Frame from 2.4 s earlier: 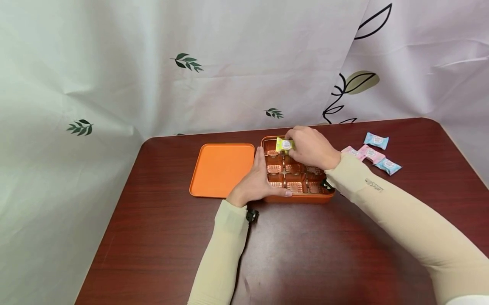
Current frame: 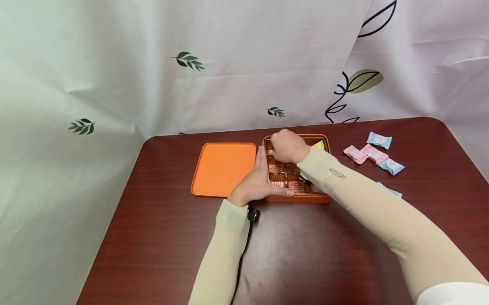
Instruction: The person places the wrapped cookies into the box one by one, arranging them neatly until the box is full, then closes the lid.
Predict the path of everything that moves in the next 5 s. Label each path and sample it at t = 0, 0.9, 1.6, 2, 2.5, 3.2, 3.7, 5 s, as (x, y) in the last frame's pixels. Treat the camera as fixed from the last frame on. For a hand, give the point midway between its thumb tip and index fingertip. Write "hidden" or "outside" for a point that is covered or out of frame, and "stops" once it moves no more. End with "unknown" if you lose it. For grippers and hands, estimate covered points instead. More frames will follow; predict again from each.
right hand: (273, 151) (273, 145) (287, 141) (299, 140) (314, 143) (332, 154) (345, 166) (356, 187)

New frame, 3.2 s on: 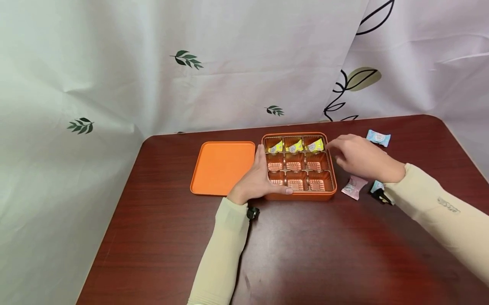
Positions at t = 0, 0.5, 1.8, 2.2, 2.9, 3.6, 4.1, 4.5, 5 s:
pink wrapped cookie: (354, 187) (354, 187) (351, 188) (350, 187) (348, 182) (348, 177) (349, 173) (348, 169) (348, 166)
right hand: (331, 152) (344, 163) (355, 185) (353, 187) (350, 183) (349, 179) (349, 175) (352, 171) (352, 165)

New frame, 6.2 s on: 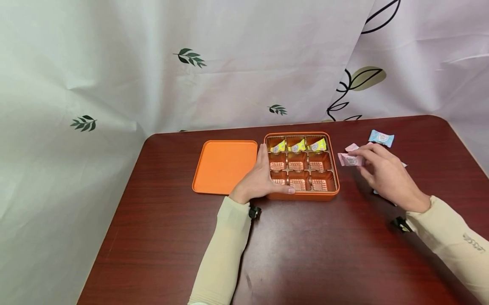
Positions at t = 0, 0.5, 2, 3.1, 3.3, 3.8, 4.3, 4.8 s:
pink wrapped cookie: (351, 159) (351, 157) (343, 156) (330, 158) (329, 158) (326, 159) (323, 161) (322, 162)
right hand: (356, 162) (356, 160) (348, 160) (332, 162) (330, 161) (327, 161) (324, 162) (322, 160)

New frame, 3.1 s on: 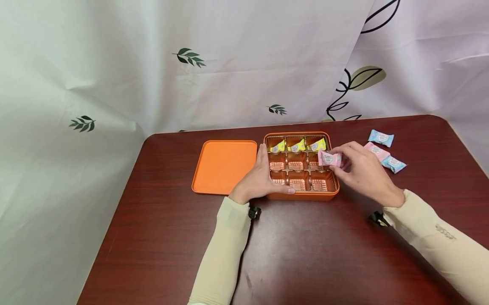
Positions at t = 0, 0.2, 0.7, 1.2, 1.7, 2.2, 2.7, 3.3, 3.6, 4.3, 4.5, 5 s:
pink wrapped cookie: (329, 158) (328, 158) (326, 159) (323, 161) stops
right hand: (332, 162) (330, 161) (327, 161) (323, 162) (322, 160) (319, 158) (321, 156) (323, 159) (324, 159) (329, 156) (333, 156) (344, 155)

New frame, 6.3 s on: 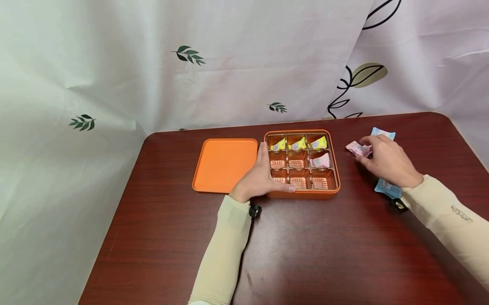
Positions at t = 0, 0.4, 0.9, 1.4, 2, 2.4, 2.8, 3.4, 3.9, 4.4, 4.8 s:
pink wrapped cookie: (358, 149) (358, 149) (358, 149) (358, 151) (357, 151) (357, 151) (356, 150) (353, 149) (351, 147) (349, 147) (346, 148)
right hand: (359, 150) (360, 149) (359, 150) (358, 152) (358, 152) (359, 154) (359, 153) (356, 152) (355, 151) (353, 150) (349, 151)

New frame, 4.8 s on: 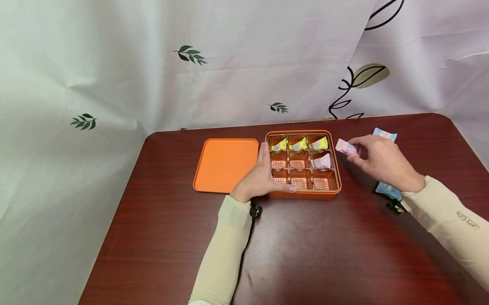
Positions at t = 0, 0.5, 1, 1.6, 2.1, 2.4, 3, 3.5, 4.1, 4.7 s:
pink wrapped cookie: (348, 148) (343, 150) (338, 153) (329, 154) (321, 155) (319, 155) (313, 156) (307, 157) (302, 159) (300, 160)
right hand: (350, 151) (345, 152) (339, 154) (331, 156) (324, 157) (321, 157) (313, 157) (308, 159) (303, 160) (299, 160)

